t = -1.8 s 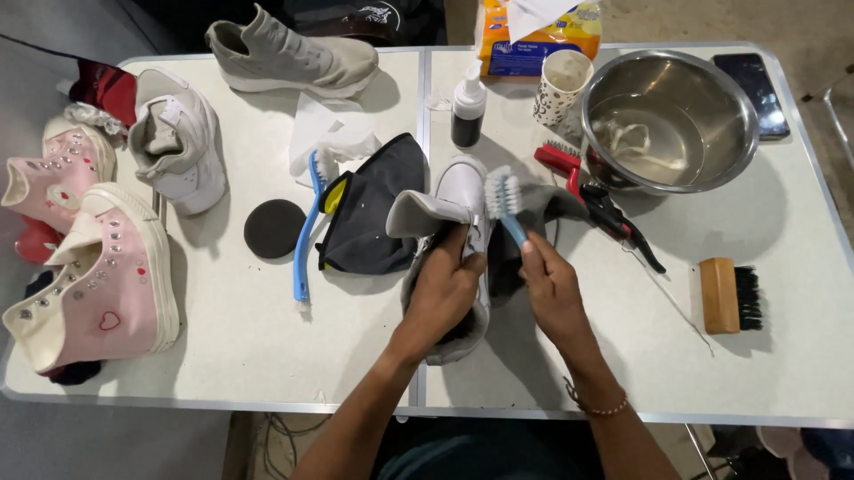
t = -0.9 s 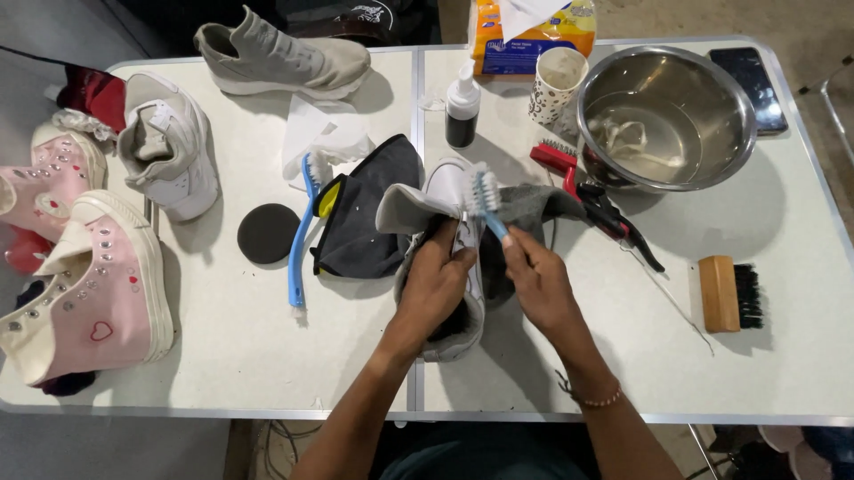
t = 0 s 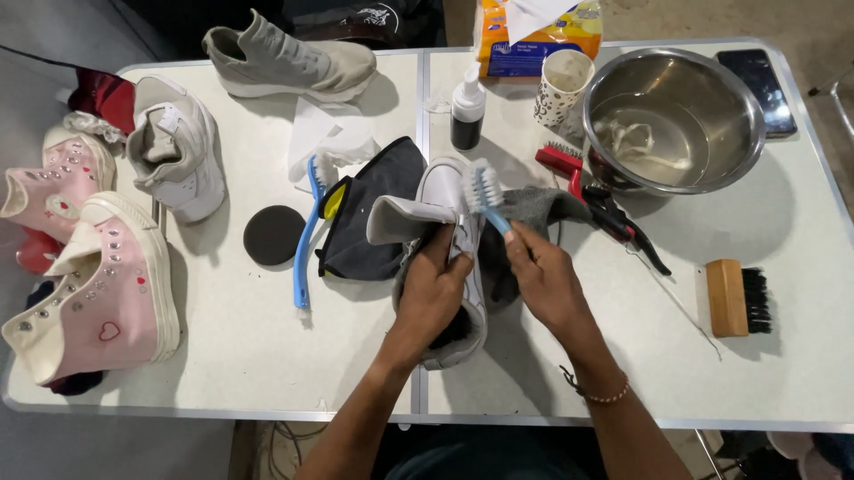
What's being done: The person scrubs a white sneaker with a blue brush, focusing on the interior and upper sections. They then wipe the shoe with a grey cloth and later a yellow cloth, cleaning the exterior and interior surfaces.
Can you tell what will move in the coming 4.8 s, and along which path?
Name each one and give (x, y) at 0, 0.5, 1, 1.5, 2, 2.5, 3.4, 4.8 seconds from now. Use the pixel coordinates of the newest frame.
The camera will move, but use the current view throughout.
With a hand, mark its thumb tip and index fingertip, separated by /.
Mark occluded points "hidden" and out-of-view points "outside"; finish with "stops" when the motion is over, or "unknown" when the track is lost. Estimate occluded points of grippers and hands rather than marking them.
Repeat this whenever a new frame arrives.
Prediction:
light blue scrub brush with white bristles: (502, 225) (500, 227) (499, 269) (499, 293) (498, 290) (498, 290) (515, 346) (552, 299)
left hand: (470, 245)/(463, 217) (484, 242)/(478, 212) (462, 223)/(459, 203) (447, 214)/(452, 189) (450, 215)/(453, 194) (454, 213)/(450, 186) (447, 215)/(448, 193) (439, 224)/(373, 167)
right hand: (513, 234)/(500, 223) (509, 235)/(502, 225) (507, 278)/(499, 269) (511, 307)/(498, 295) (508, 304)/(493, 296) (507, 301)/(490, 307) (526, 353)/(506, 344) (559, 314)/(547, 299)

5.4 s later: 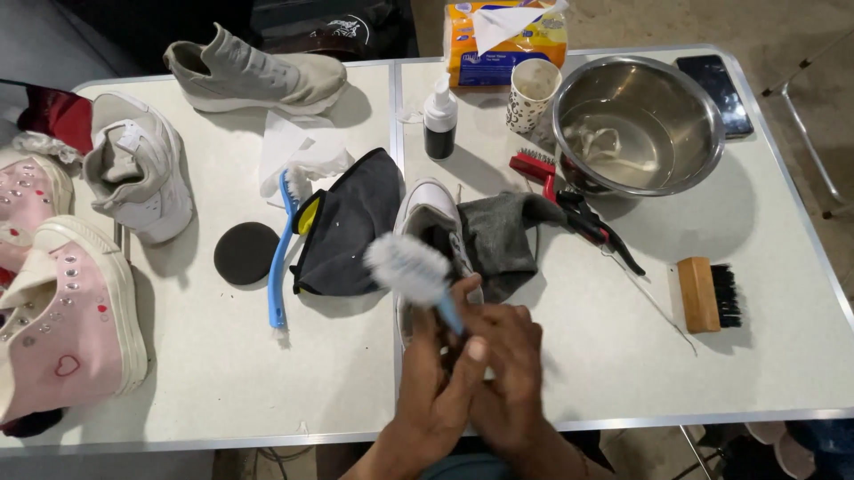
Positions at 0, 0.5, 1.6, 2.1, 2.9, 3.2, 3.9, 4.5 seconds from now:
light blue scrub brush with white bristles: (448, 313) (362, 282) (379, 257) (380, 312) (380, 338) (387, 273) (389, 297) (390, 273)
white sneaker with grey lining: (435, 271) (435, 271) (435, 268) (441, 260) (446, 257) (445, 254) (449, 251) (453, 253)
left hand: (476, 340)/(468, 279) (377, 278)/(383, 287) (391, 237)/(388, 237) (392, 299)/(404, 328) (396, 324)/(396, 348) (401, 251)/(412, 266) (402, 273)/(413, 300) (403, 253)/(402, 258)
right hand: (480, 325)/(482, 283) (452, 321)/(454, 284) (467, 281)/(465, 225) (485, 269)/(478, 224) (483, 271)/(481, 224) (482, 266)/(481, 222) (486, 269)/(483, 226) (485, 269)/(488, 233)

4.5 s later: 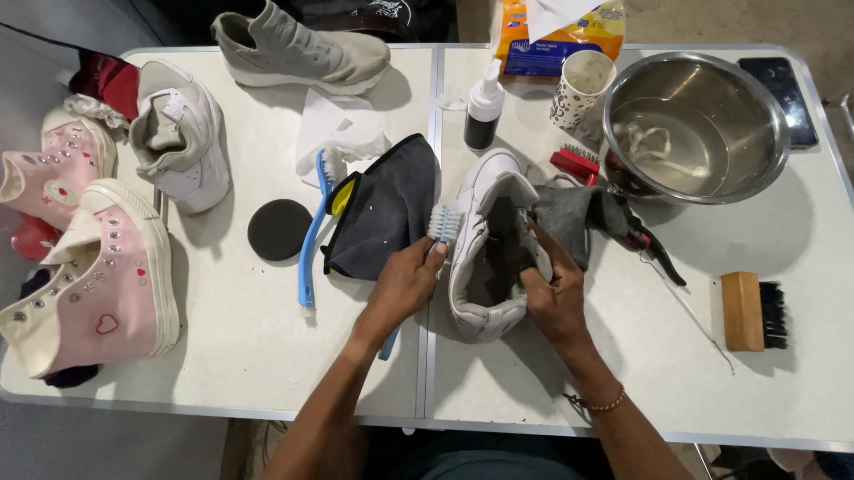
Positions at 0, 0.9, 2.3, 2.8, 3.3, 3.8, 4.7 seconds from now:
light blue scrub brush with white bristles: (426, 263) (426, 293) (437, 240) (421, 260) (426, 241) (438, 224) (431, 250)
left hand: (441, 244)/(437, 249) (440, 273)/(446, 297) (450, 240)/(435, 215) (416, 297)/(412, 254) (416, 264)/(426, 225) (432, 244)/(440, 207) (420, 275)/(432, 236)

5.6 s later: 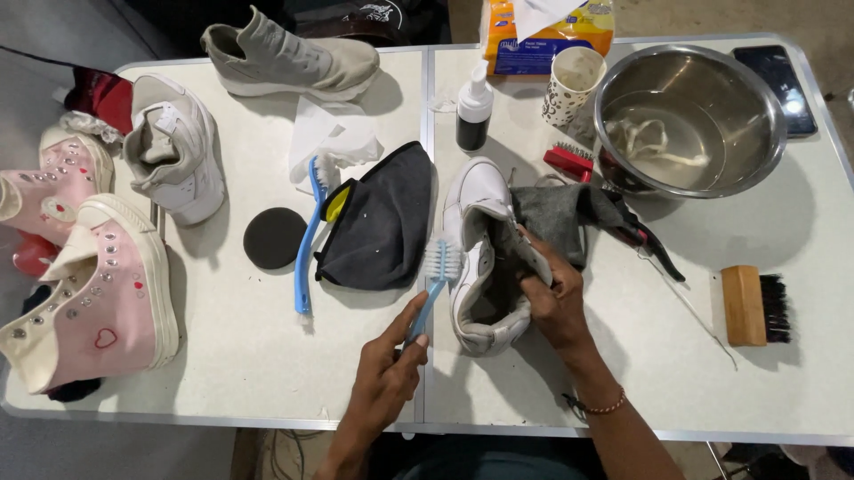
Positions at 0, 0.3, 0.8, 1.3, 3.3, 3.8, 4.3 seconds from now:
light blue scrub brush with white bristles: (426, 305) (428, 306) (429, 315) (427, 331) (423, 339) stops
left hand: (424, 338)/(424, 291) (427, 335)/(422, 291) (429, 345)/(422, 301) (428, 356)/(420, 313) (420, 376)/(416, 330) (423, 375)/(414, 327) (430, 375)/(410, 336)

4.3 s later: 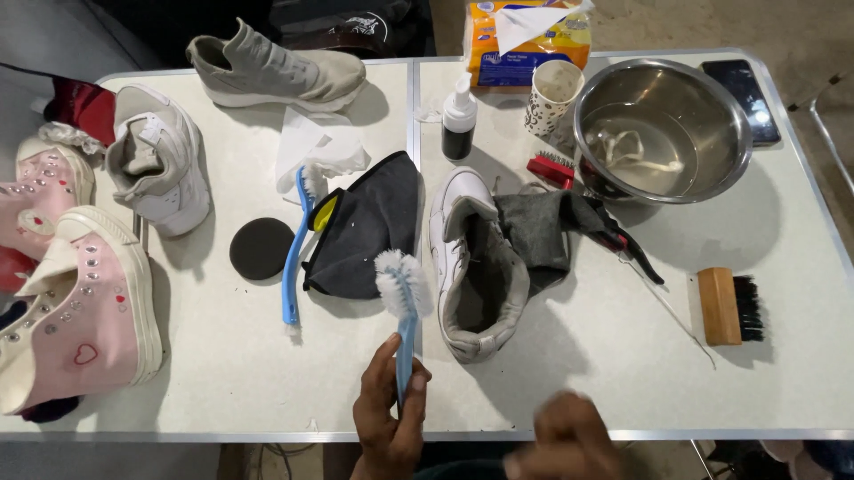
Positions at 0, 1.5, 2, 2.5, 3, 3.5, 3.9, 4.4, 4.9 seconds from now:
light blue scrub brush with white bristles: (406, 344) (551, 359) (555, 372) (532, 384) (520, 384) (523, 385) (513, 383) stops
left hand: (418, 378)/(397, 340) (521, 431)/(513, 360) (473, 351)/(483, 325) (466, 338)/(488, 322) (462, 337)/(487, 322) (460, 338)/(485, 323) (464, 340)/(484, 320) (468, 341)/(482, 323) (472, 342)/(482, 323)
right hand: (514, 479)/(503, 466) (549, 383)/(533, 374) (568, 389)/(552, 375) (532, 397)/(545, 386) (521, 395)/(533, 388) (527, 396)/(533, 384) (511, 393)/(532, 393) (511, 393)/(532, 391) (511, 395)/(529, 385)

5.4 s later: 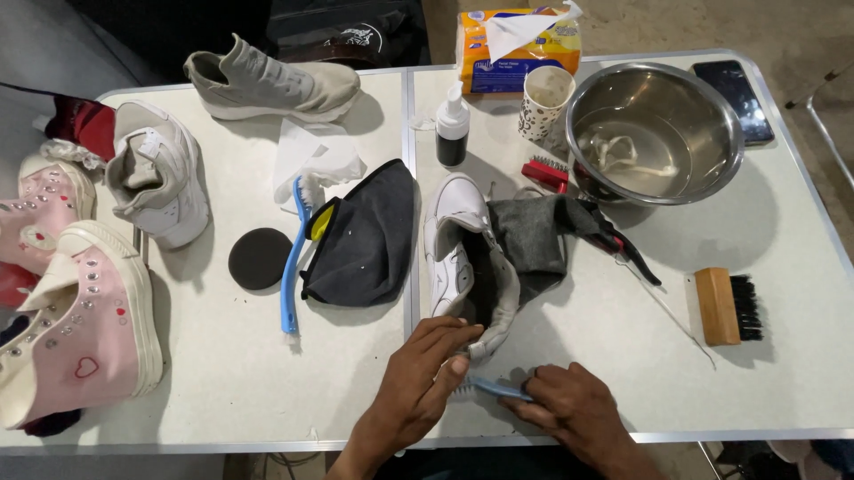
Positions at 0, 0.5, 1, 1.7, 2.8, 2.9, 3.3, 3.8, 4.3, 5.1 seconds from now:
light blue scrub brush with white bristles: (499, 389) (504, 388) (540, 376) (532, 356) (518, 362) (526, 358) (536, 356) (545, 351) (526, 357) (542, 289)
left hand: (462, 356)/(480, 329) (462, 356)/(480, 330) (480, 360)/(483, 328) (478, 353)/(477, 329) (470, 350)/(479, 328) (472, 354)/(479, 328) (459, 348)/(478, 329) (462, 347)/(478, 328) (465, 349)/(479, 328) (520, 320)/(504, 284)
right hand: (515, 407)/(525, 402) (510, 401)/(533, 399) (546, 387)/(569, 384) (539, 367)/(549, 349) (520, 371)/(535, 359) (529, 373)/(540, 355) (539, 367)/(550, 351) (549, 360)/(565, 347) (532, 368)/(543, 359) (559, 316)/(550, 292)

